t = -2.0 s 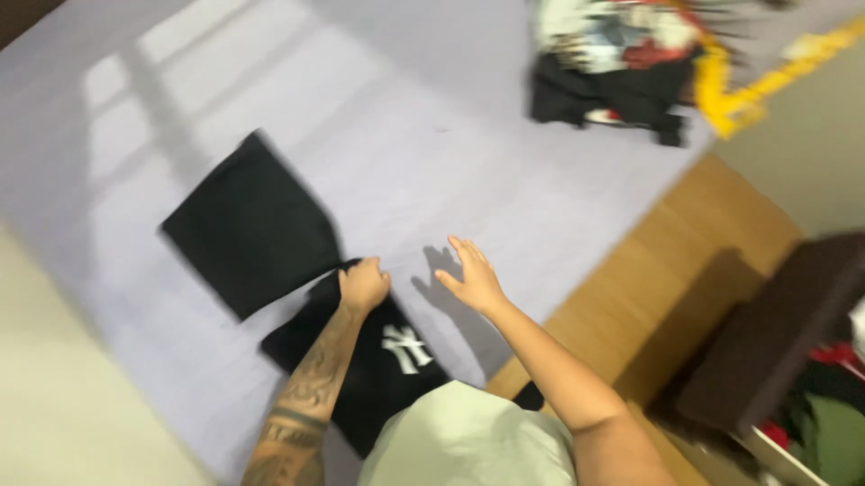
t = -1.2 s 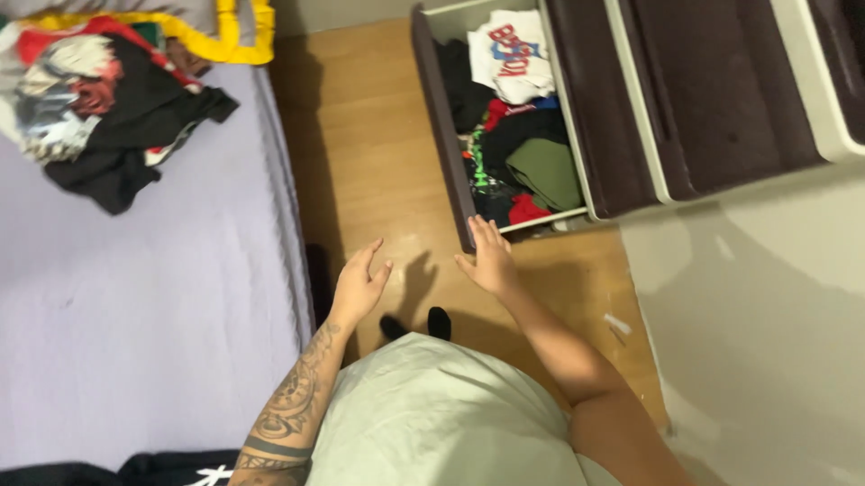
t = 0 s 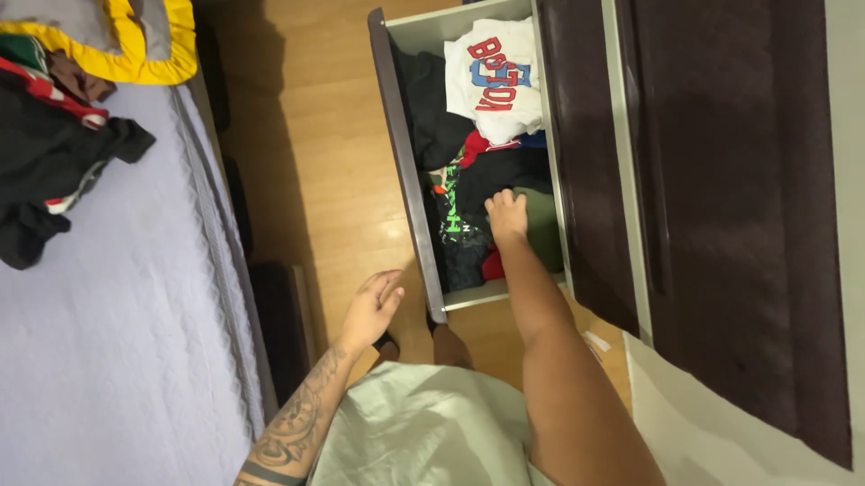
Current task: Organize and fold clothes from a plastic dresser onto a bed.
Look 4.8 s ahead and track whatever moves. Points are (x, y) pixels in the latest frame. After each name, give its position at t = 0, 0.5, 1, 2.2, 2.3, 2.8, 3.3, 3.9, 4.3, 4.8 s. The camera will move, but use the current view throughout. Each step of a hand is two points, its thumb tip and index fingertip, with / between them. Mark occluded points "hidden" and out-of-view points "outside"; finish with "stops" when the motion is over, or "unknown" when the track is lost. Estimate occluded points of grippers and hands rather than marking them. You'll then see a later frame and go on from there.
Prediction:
olive green folded garment: (537, 223) (466, 234) (278, 339) outside outside outside outside outside outside hidden
left hand: (400, 290)/(399, 272) (414, 265)/(423, 259) (301, 324)/(315, 308) outside outside outside outside outside outside (246, 432)/(205, 395)
right hand: (491, 213)/(491, 204) (462, 275)/(455, 272) (339, 403)/(290, 416) outside outside outside/(40, 476) outside/(42, 472) outside/(28, 479) outside/(58, 472) (279, 405)/(277, 368)

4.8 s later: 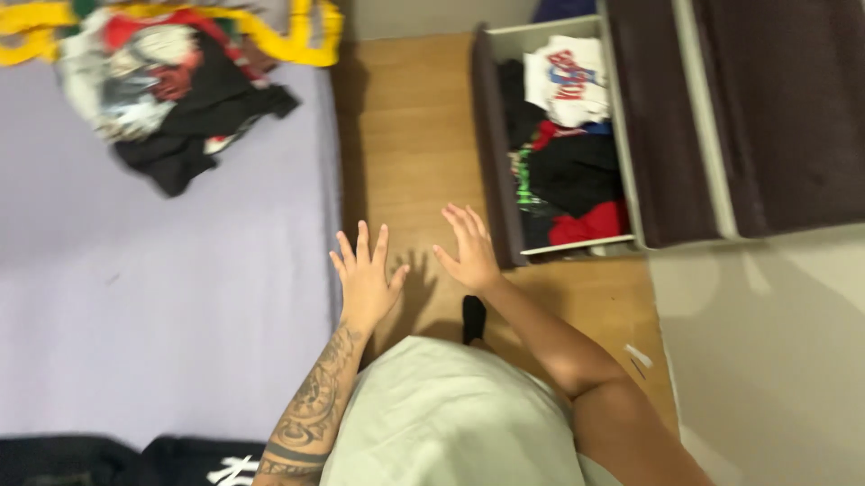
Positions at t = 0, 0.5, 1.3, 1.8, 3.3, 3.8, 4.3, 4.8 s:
plain black garment: (574, 171) (574, 171) (574, 161) (557, 166) (111, 33) (154, 128) stops
dark Halloween shirt with green print: (524, 178) (524, 178) (524, 178) (524, 178) (524, 178) (524, 178) (554, 194) (575, 177)
left hand: (407, 270)/(383, 229) (484, 226)/(470, 184) (494, 211)/(486, 188) (520, 220)/(504, 190) (138, 94)/(24, 47) (482, 152)/(462, 110) (517, 196)/(504, 182) (525, 202)/(515, 194)
right hand: (435, 250)/(444, 211) (533, 212)/(556, 196) (578, 187)/(591, 148) (543, 195)/(542, 187) (460, 199)/(459, 180) (541, 182)/(554, 167) (558, 206)/(549, 220) (558, 197)/(556, 198)

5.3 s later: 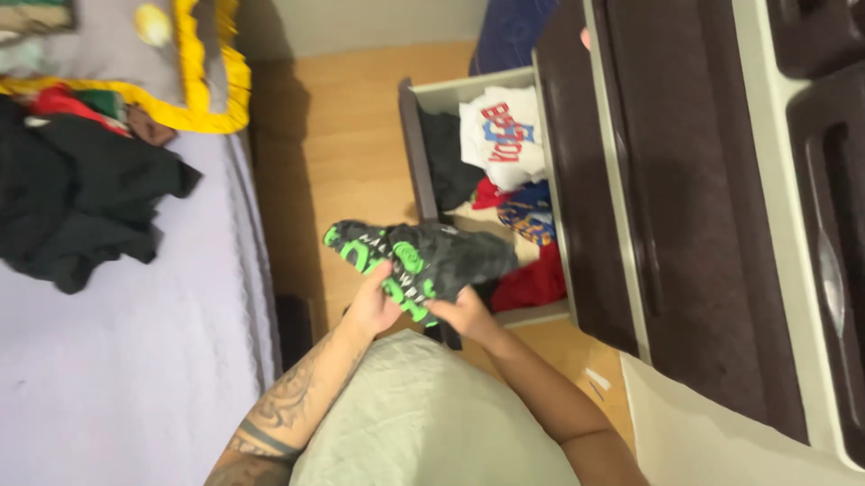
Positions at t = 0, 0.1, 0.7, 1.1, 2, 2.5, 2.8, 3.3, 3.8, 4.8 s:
dark Halloween shirt with green print: (422, 263) (390, 261) (47, 231) outside (6, 179) stops
black shorts with orange drawstring: (477, 288) (477, 288) (477, 288) (477, 288) (477, 288) (495, 250) (493, 253) (452, 245) (252, 318) (117, 440)
left hand: (387, 262)/(409, 252) (367, 270)/(378, 252) (23, 229)/(51, 206) (6, 254)/(34, 247) (379, 266)/(386, 258) (408, 280)/(411, 274) (413, 281)/(416, 274) (440, 276)/(453, 265) (261, 339)/(298, 317) (182, 472)/(173, 469)
right hand: (428, 300)/(422, 276) (399, 312)/(393, 290) (304, 298)/(302, 283) (304, 301)/(303, 288) (493, 273)/(522, 257) (482, 299)/(479, 274) (492, 286)/(488, 271) (485, 306)/(475, 291) (404, 302)/(380, 309) (213, 406)/(207, 370)

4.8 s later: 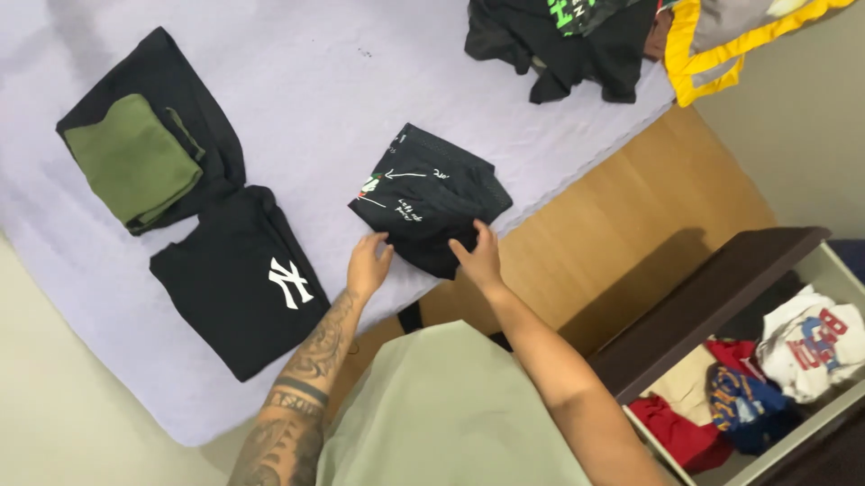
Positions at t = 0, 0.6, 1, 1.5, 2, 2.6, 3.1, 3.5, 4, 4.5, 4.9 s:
black shorts with orange drawstring: (430, 197) (434, 183) (443, 199) (489, 115) (448, 47) (436, 147) (443, 161) (487, 187) (431, 145) (436, 150) (437, 165)
left hand: (392, 247)/(387, 236) (439, 248)/(433, 215) (433, 244)/(430, 216) (383, 69)/(387, 51) (357, 150)/(378, 122) (431, 265)/(445, 233) (442, 263)/(452, 235) (470, 292)/(484, 268) (423, 246)/(411, 235) (421, 239)/(426, 241) (399, 228)/(411, 229)
right hand: (452, 241)/(476, 219) (447, 257)/(452, 206) (473, 214)/(474, 190) (554, 37)/(562, 1) (506, 190)/(491, 179) (476, 243)/(472, 213) (557, 152)/(561, 151) (641, 183)/(629, 176) (421, 91)/(431, 48) (461, 258)/(434, 217) (460, 240)/(440, 218)

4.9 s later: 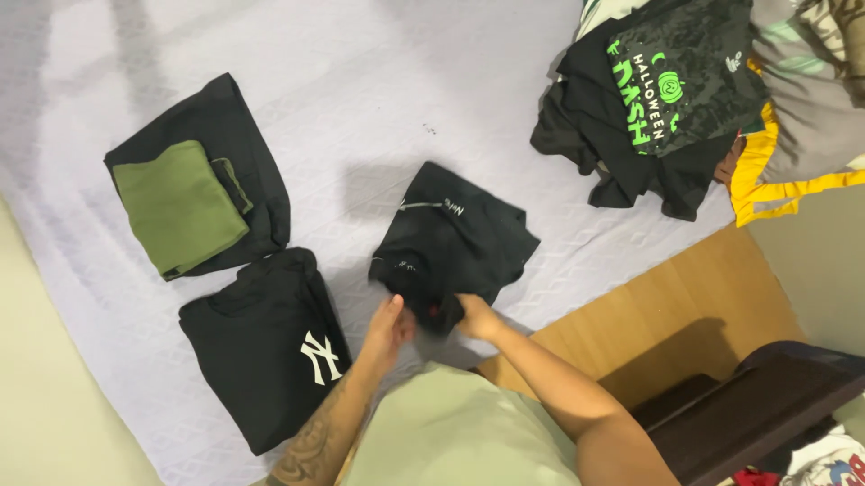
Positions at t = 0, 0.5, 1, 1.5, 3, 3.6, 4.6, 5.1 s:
black shorts with orange drawstring: (453, 246) (453, 244) (447, 248) (424, 277) (184, 179) (143, 190) stops
left hand: (400, 297)/(410, 297) (411, 264)/(393, 248) (401, 267)/(393, 262) (387, 263)/(397, 251) (200, 216)/(164, 194) (325, 284)/(305, 237) outside/(629, 485) outside/(640, 485)
right hand: (458, 318)/(442, 290) (470, 271)/(472, 263) (478, 269)/(516, 260) (449, 294)/(436, 289) (244, 254)/(236, 211) (337, 304)/(350, 252) outside outside

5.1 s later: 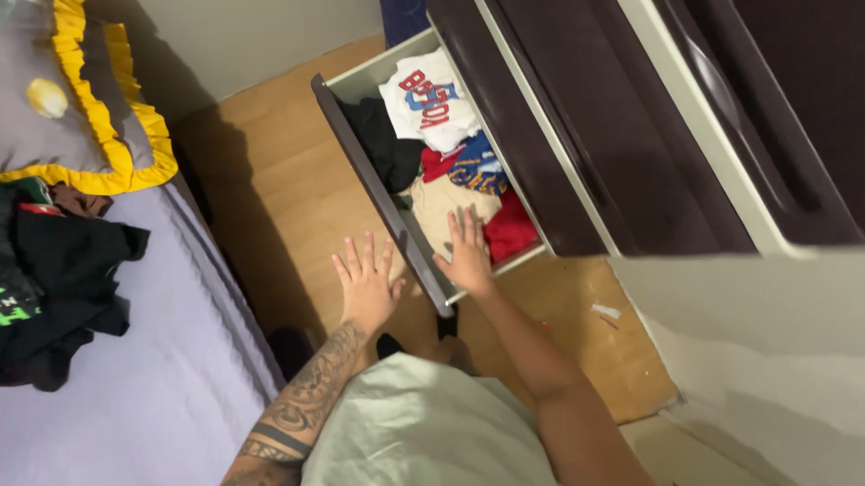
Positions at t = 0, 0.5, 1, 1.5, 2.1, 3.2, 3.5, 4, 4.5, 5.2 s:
blue jersey with yellow trim: (478, 166) (478, 160) (485, 177) (321, 316) (145, 477) (209, 392) (202, 414) (152, 373) outside outside
left hand: (403, 281)/(388, 237) (420, 260)/(407, 231) (414, 267)/(407, 252) (339, 367)/(260, 336) outside (225, 483)/outside outside outside outside (277, 362)/(271, 335)
right hand: (433, 258)/(448, 209) (467, 194)/(471, 150) (469, 205)/(473, 200) (309, 347)/(274, 316) (70, 470)/(66, 464) (243, 414)/(238, 420) (167, 367)/(162, 364) outside outside (420, 270)/(445, 232)

